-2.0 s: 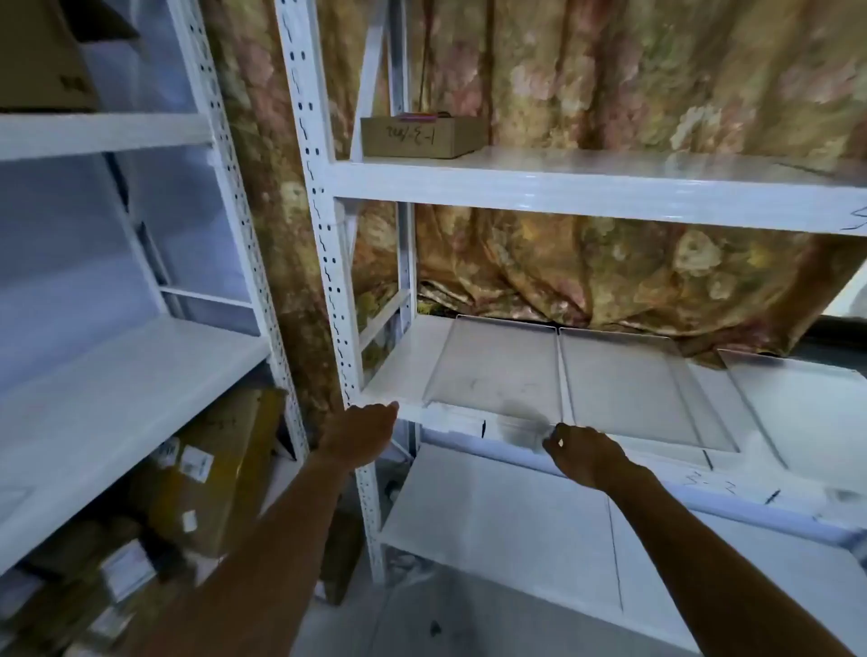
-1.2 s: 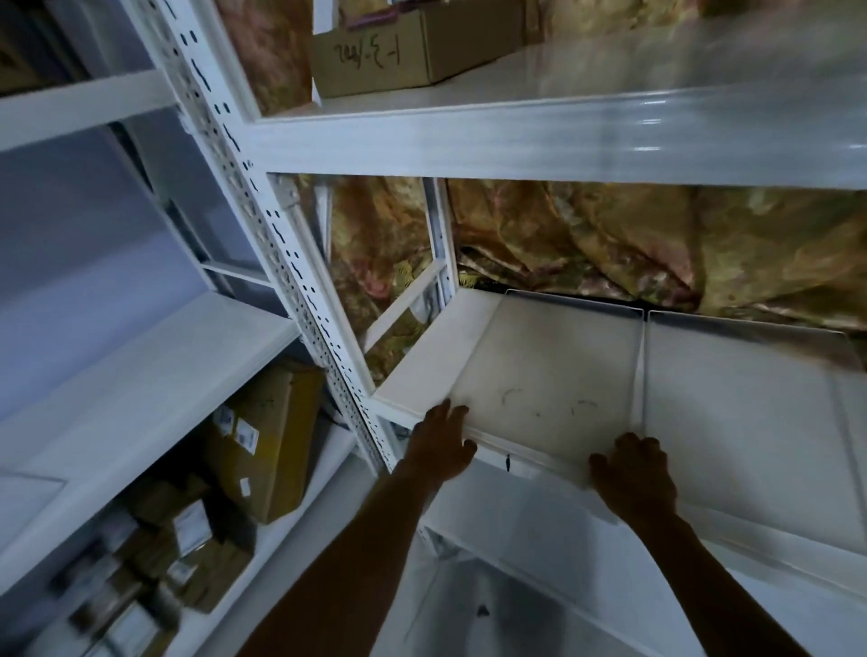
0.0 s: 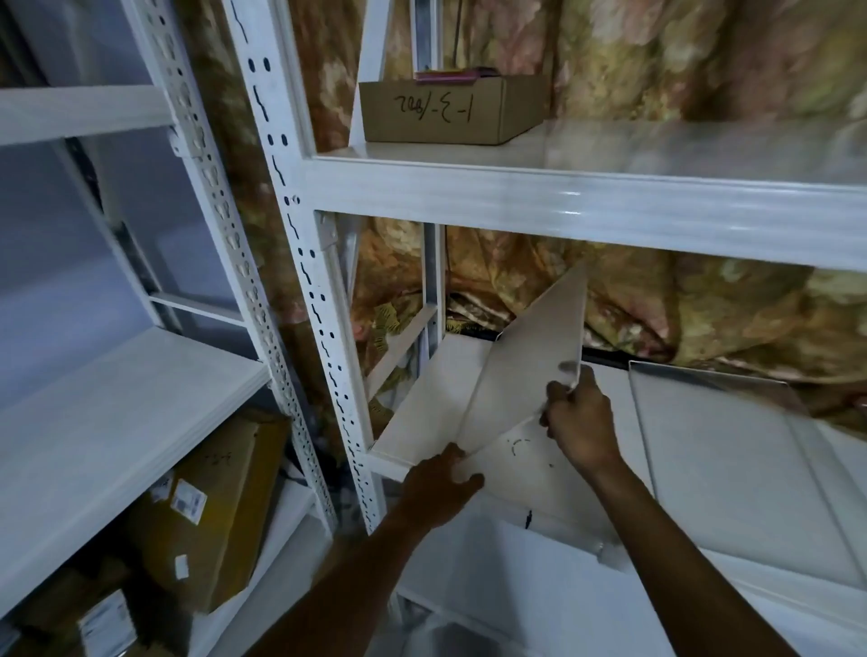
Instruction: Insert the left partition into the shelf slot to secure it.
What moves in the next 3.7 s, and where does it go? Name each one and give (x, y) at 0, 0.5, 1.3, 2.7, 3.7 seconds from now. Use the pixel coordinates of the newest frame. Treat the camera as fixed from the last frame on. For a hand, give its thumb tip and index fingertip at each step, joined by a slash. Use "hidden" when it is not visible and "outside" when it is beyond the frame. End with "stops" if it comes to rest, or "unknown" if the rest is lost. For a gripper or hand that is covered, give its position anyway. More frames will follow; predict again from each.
frosted acrylic partition panel: (530, 363) (496, 339) (493, 337) (479, 344) (505, 345)
left hand: (487, 473)/(467, 456) (485, 396)/(485, 370) (483, 395)/(488, 366) (473, 398)/(480, 371) (492, 407)/(498, 370)
right hand: (555, 387)/(556, 377) (476, 369)/(472, 367) (480, 343)/(477, 343) (458, 348)/(461, 344) (487, 359)/(500, 343)

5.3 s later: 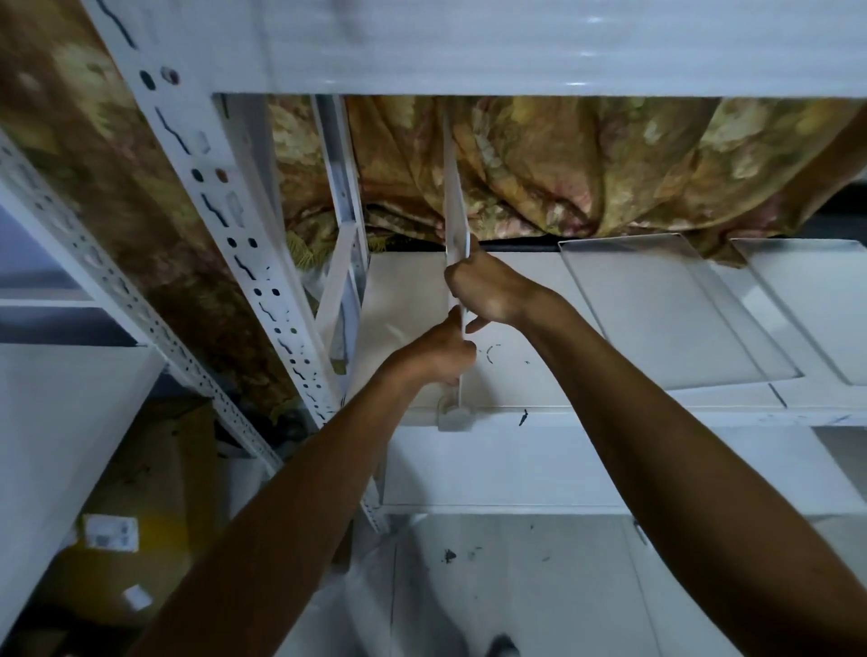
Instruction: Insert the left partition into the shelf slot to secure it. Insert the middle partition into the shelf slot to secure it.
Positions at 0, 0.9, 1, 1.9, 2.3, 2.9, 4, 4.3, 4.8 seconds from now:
frosted acrylic partition panel: (455, 255) (463, 252) (463, 253) (463, 262) (465, 270) stops
left hand: (464, 349)/(469, 316) (469, 354)/(463, 332) (468, 357)/(465, 335) (481, 384)/(460, 406) (586, 375)/(586, 368) (661, 383)/(651, 364) (650, 401)/(632, 371) (637, 417)/(619, 371) (642, 407)/(613, 379)

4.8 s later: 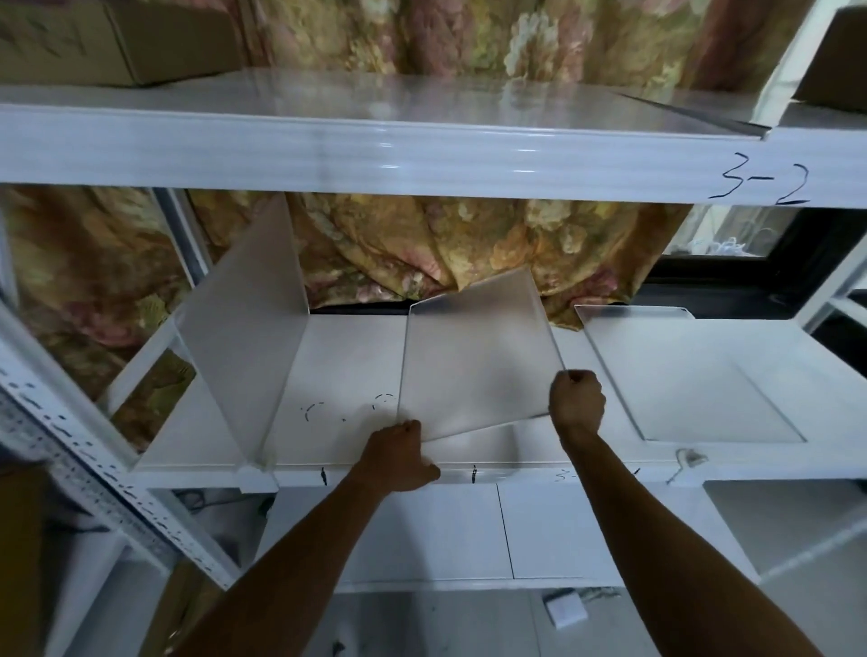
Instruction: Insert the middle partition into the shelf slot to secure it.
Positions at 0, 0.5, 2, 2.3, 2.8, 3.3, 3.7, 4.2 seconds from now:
frosted acrylic partition panel: (478, 359) (429, 320) (401, 319) (392, 328) (405, 326) (412, 316) stops
left hand: (431, 462)/(414, 435) (424, 415)/(410, 412) (396, 420)/(388, 439) (400, 436)/(394, 428) (414, 386)/(405, 341) (421, 388)/(418, 363) (419, 385)/(418, 349) (416, 390)/(416, 365)
right hand: (567, 378)/(558, 383) (418, 333)/(425, 315) (381, 364)/(394, 343) (384, 368)/(389, 362) (398, 345)/(394, 330) (406, 347)/(404, 322) stops

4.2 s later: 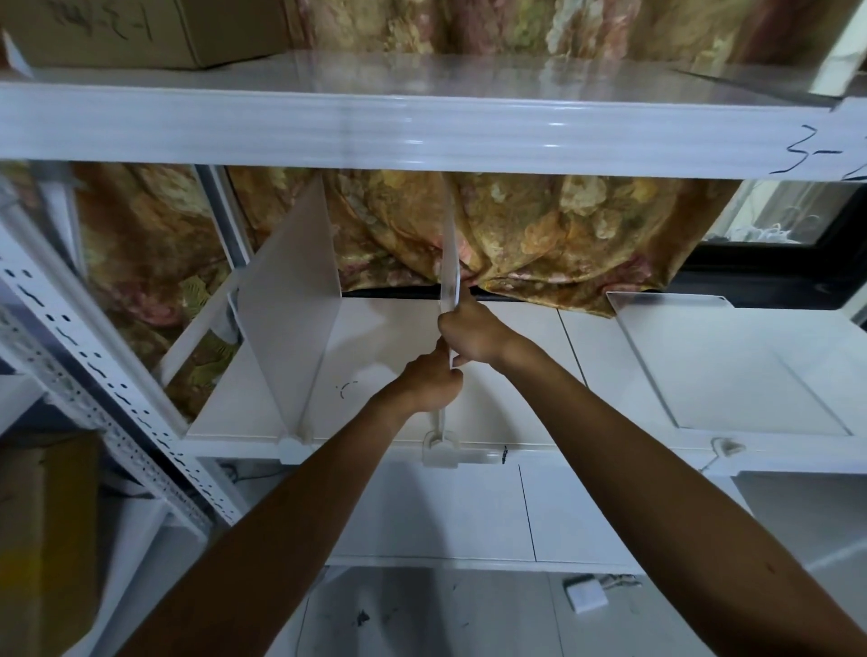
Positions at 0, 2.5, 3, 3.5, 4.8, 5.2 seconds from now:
left hand: (453, 370)/(451, 345) (456, 374)/(447, 358) (451, 394)/(431, 394) (454, 395)/(450, 367) (455, 413)/(437, 426) (540, 434)/(521, 441)

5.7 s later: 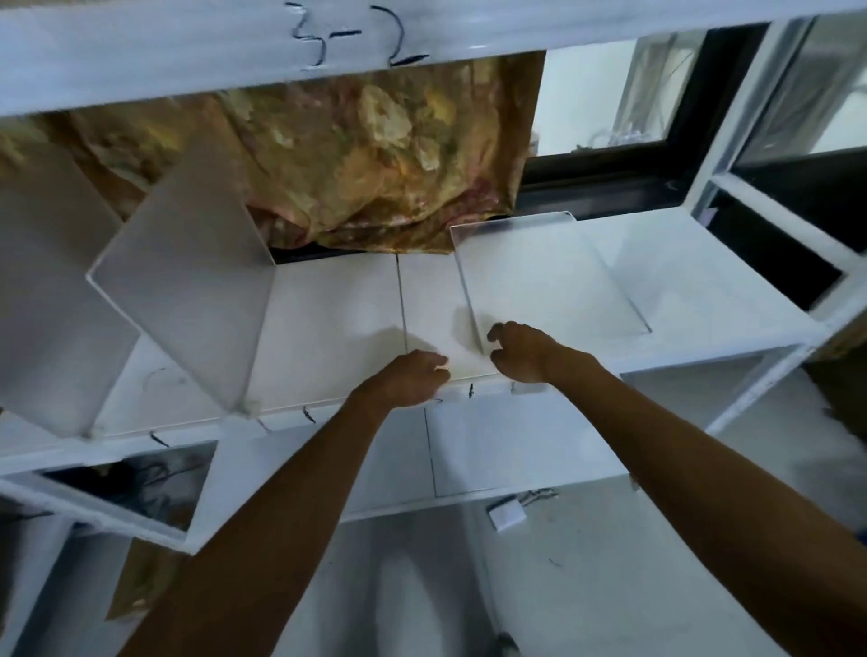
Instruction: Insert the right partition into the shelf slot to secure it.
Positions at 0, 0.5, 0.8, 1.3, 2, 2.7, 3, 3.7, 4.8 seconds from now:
frosted acrylic partition panel: (545, 280) (545, 280) (545, 280) (545, 280) (540, 285) (545, 281) (541, 250) (517, 225) (512, 226)
left hand: (447, 372)/(446, 360) (477, 362)/(484, 340) (496, 400)/(488, 341) (494, 412)/(487, 339) (514, 413)/(489, 338) (521, 406)/(491, 338) (507, 388)/(492, 335) (562, 309)/(518, 291) (559, 299)/(531, 277)
right hand: (499, 352)/(494, 339) (563, 372)/(547, 342) (558, 380)/(545, 343) (557, 390)/(545, 338) (625, 347)/(622, 320) (658, 291)/(655, 308) (654, 250)/(643, 252) (557, 250)/(547, 257) (549, 232)/(544, 227)

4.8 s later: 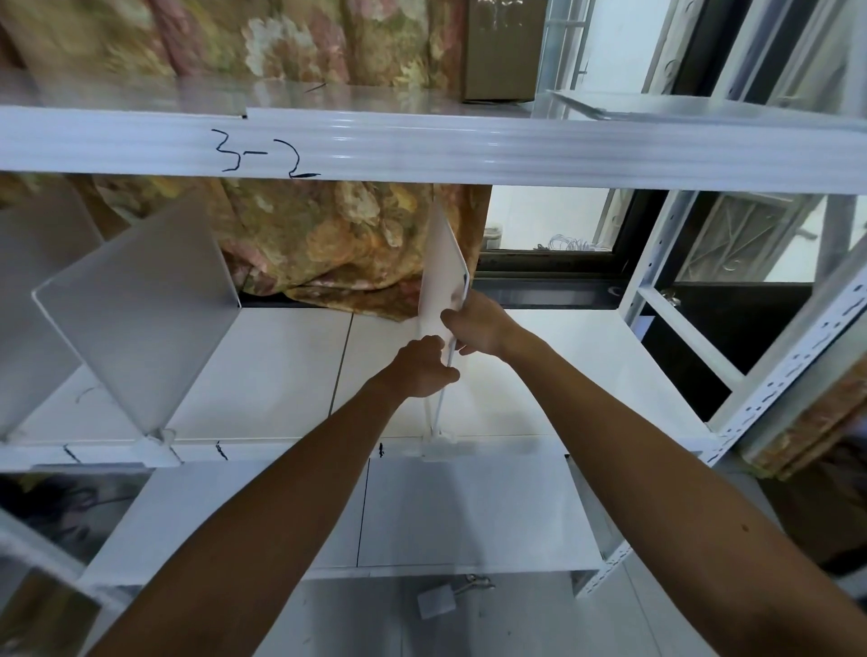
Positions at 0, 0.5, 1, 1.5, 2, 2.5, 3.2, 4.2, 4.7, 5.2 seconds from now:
left hand: (456, 373)/(440, 351) (464, 388)/(455, 363) (468, 376)/(454, 353) (460, 376)/(451, 364) (451, 371)/(444, 349) (455, 373)/(446, 343) (450, 373)/(446, 346) (452, 371)/(452, 347) (451, 372)/(449, 350) (443, 375)/(441, 357)
right hand: (442, 314)/(445, 309) (449, 345)/(446, 347) (455, 325)/(450, 330) (445, 335)/(441, 339) (444, 332)/(439, 334) (445, 335)/(440, 337) (441, 329)/(439, 329) (422, 358)/(434, 355) (433, 356)/(447, 356) (433, 326)/(427, 334)

